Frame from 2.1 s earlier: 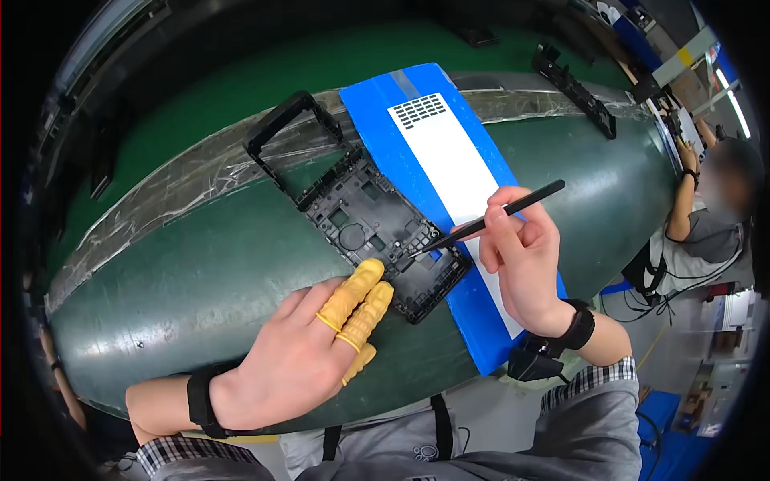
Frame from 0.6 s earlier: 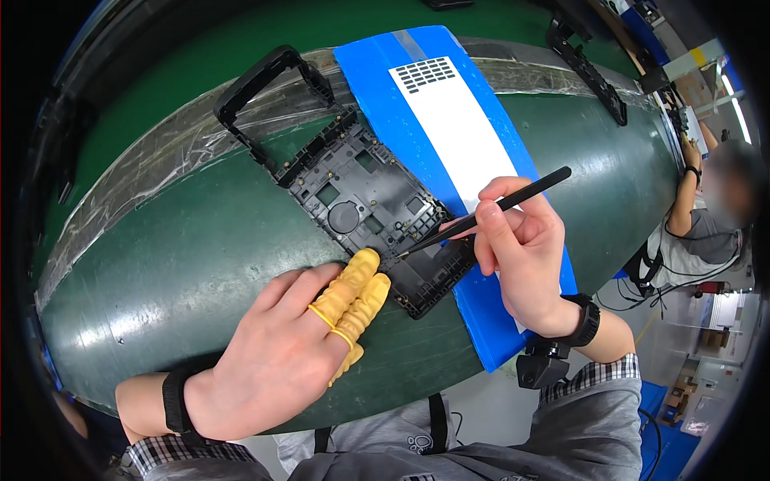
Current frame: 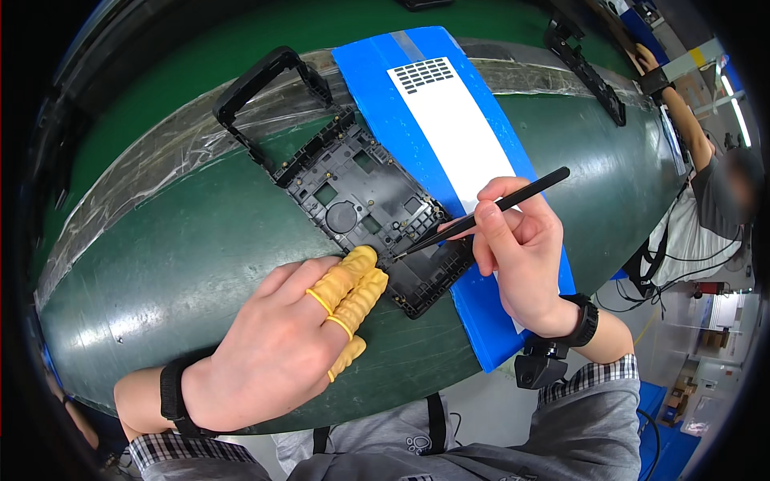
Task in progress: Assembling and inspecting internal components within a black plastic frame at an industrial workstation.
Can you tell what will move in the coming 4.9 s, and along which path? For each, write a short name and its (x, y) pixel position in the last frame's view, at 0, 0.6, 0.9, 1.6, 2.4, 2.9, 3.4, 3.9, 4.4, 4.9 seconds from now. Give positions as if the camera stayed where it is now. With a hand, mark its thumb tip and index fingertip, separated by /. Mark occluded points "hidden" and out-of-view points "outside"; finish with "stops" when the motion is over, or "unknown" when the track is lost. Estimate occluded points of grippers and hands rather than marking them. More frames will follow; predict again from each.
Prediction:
black tweezers: (485, 213) (486, 213) (483, 213) (501, 189) (494, 64) (492, 66) (489, 63) (479, 63) (472, 80) (518, 68)
black plastic frame: (354, 195) (355, 195) (354, 195) (360, 203) (372, 267) outside (127, 448) (83, 141) (65, 113) (65, 113)
black plastic frame: (427, 4) (427, 4) (427, 4) (427, 4) (427, 4) (427, 4) (427, 4) (427, 4) outside (310, 104)
left hand: (347, 351)/(379, 284) (350, 355)/(381, 281) (350, 355)/(380, 282) (339, 314)/(384, 266) (353, 348)/(352, 340) (283, 348)/(272, 335) (143, 356)/(141, 338) (121, 166)/(97, 137) (188, 31)/(206, 5) (266, 199)/(262, 163)
right hand: (482, 206)/(479, 196) (485, 205)/(480, 194) (481, 206)/(479, 194) (514, 167)/(503, 168) (497, 53)/(492, 55) (499, 54)/(494, 56) (481, 54)/(477, 53) (467, 58)/(465, 61) (491, 66)/(486, 63) (517, 55)/(513, 56)

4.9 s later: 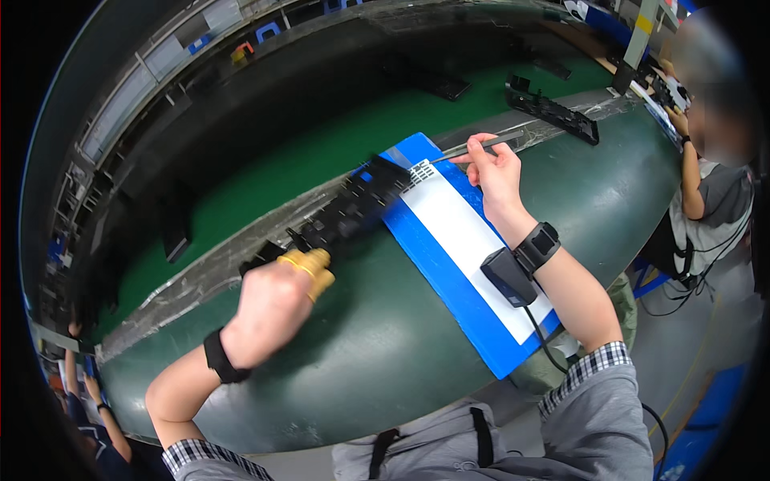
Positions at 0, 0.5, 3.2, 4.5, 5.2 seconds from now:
black tweezers: (474, 148) (419, 212) (407, 236) (462, 159) (469, 154)
black plastic frame: (340, 219) (377, 265) hidden (364, 304) (246, 340)
left hand: (324, 278)/(319, 257) (362, 325)/(342, 270) unknown
right hand: (469, 139)/(468, 139) (407, 215)/(406, 211) (398, 240)/(399, 231) (469, 142)/(466, 146) (469, 145)/(470, 147)

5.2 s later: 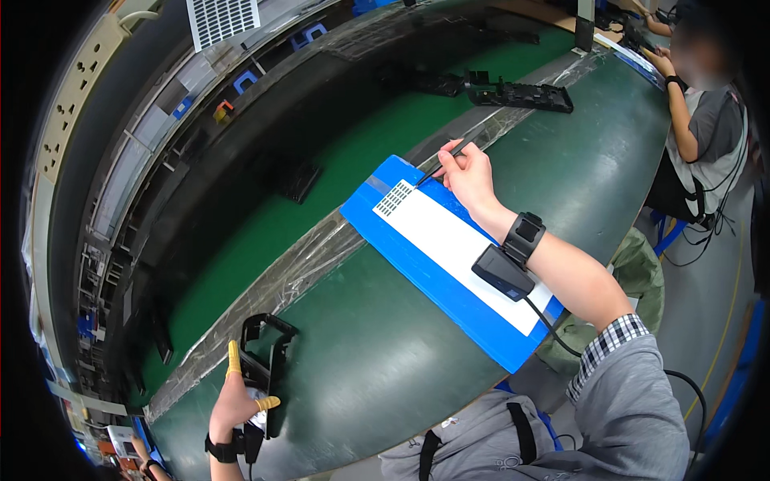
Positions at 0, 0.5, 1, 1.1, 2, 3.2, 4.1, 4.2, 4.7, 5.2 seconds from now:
black tweezers: (444, 161) (451, 163) (460, 158) (458, 153) (411, 243) (406, 251) (409, 252) (409, 252) (409, 252) (426, 191)
black plastic frame: (267, 373) (201, 302) stops
black plastic frame: (294, 178) (294, 178) (264, 198) (272, 203) (375, 277) hidden hidden (379, 280) stops
left hand: (281, 406)/(234, 344) (213, 229)/(192, 207) (252, 232)/(249, 216) (275, 257)/(269, 245) (391, 338)/(354, 304) unknown
right hand: (442, 152)/(443, 154) (451, 151)/(451, 152) (456, 147)/(455, 147) (459, 143)/(460, 144) (401, 249)/(400, 241) (397, 254)/(398, 245) (400, 258)/(398, 249) (401, 259)/(399, 249) (401, 256)/(400, 247) (425, 178)/(424, 177)

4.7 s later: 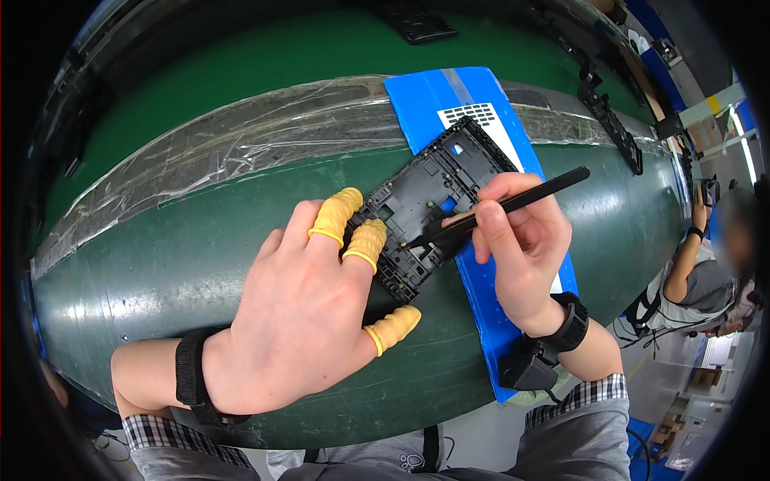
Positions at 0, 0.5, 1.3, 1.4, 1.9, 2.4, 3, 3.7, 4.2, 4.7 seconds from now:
black tweezers: (499, 208) (552, 148) (533, 121) (534, 121) (538, 121) (532, 122) (544, 132) (572, 136) (490, 187) (481, 197)
black plastic frame: (419, 216) (442, 218) (521, 276) (524, 274) (101, 359) (124, 302) (94, 112) stops
black plastic frame: (413, 22) (413, 22) (413, 22) (413, 22) (413, 22) (413, 22) (413, 22) (412, 179) (415, 196) (409, 198)
left hand: (392, 316)/(366, 233) (387, 312)/(392, 248) (341, 358)/(247, 232) (337, 354)/(237, 226) (140, 200)/(104, 66) (144, 316)/(95, 216) (217, 27)/(234, 4) (362, 278)/(372, 244) (390, 298)/(346, 210) (383, 300)/(343, 216)
right hand: (484, 205)/(488, 192) (566, 135)/(558, 132) (548, 110)/(541, 110) (548, 111)/(541, 111) (539, 112)/(536, 113) (536, 113)/(537, 115) (547, 122)/(542, 120) (574, 123)/(566, 121) (479, 182)/(482, 169) (477, 188)/(475, 178)

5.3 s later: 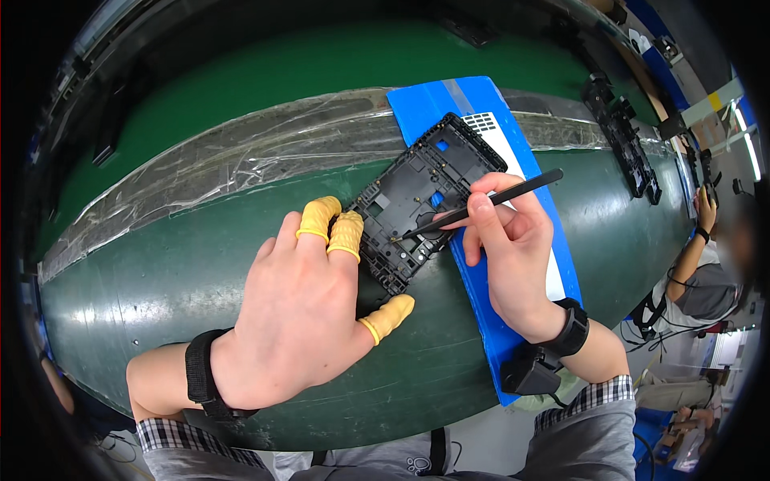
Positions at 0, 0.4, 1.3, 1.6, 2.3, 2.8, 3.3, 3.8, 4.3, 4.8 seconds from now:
black tweezers: (481, 206) (507, 178) (547, 133) (539, 130) (526, 122) (537, 132) (531, 137) (559, 139) (528, 190) (483, 202)
black plastic frame: (413, 209) (433, 216) (486, 234) (468, 261) (156, 331) (120, 241) (127, 101) stops
black plastic frame: (462, 25) (462, 25) (462, 25) (462, 25) (462, 25) (462, 25) (462, 25) (352, 87) (408, 206) (401, 201)

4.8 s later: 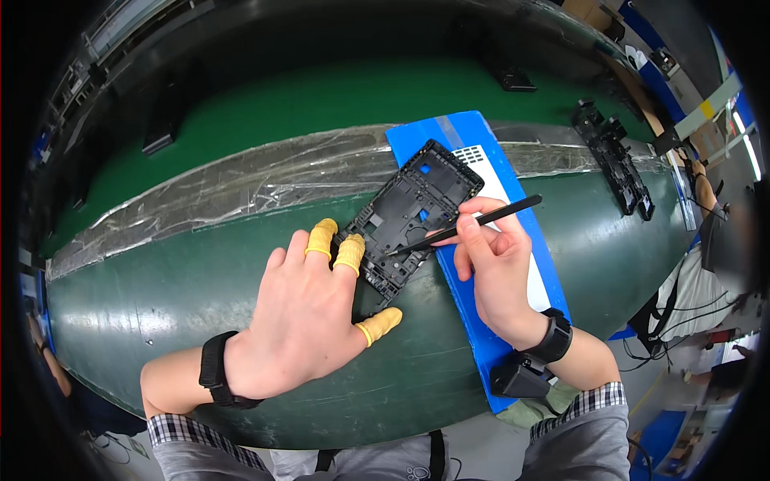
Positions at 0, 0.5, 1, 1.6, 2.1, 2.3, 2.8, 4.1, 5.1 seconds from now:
black tweezers: (469, 225) (462, 226) (464, 223) (467, 218) (525, 154) (529, 151) (522, 155) (517, 167) (495, 209)
black plastic frame: (403, 226) (399, 226) (397, 227) (396, 227) (420, 233) (421, 249) (130, 292) (197, 95) (197, 95)
black plastic frame: (509, 71) (509, 71) (509, 71) (509, 71) (509, 71) (509, 71) (509, 71) (509, 71) (394, 223)
left hand: (381, 316)/(351, 243) (379, 320)/(350, 245) (379, 320)/(351, 245) (379, 320)/(357, 248) (373, 337)/(364, 244) (352, 357)/(297, 238) (136, 266)/(107, 104) (319, 51)/(342, 25) (402, 331)/(392, 260)
right hand: (464, 220)/(461, 208) (460, 220)/(457, 207) (457, 221)/(453, 205) (472, 210)/(470, 199) (537, 150)/(523, 143) (538, 147)/(526, 139) (517, 145)/(516, 147) (518, 160)/(517, 158) (505, 195)/(501, 188)

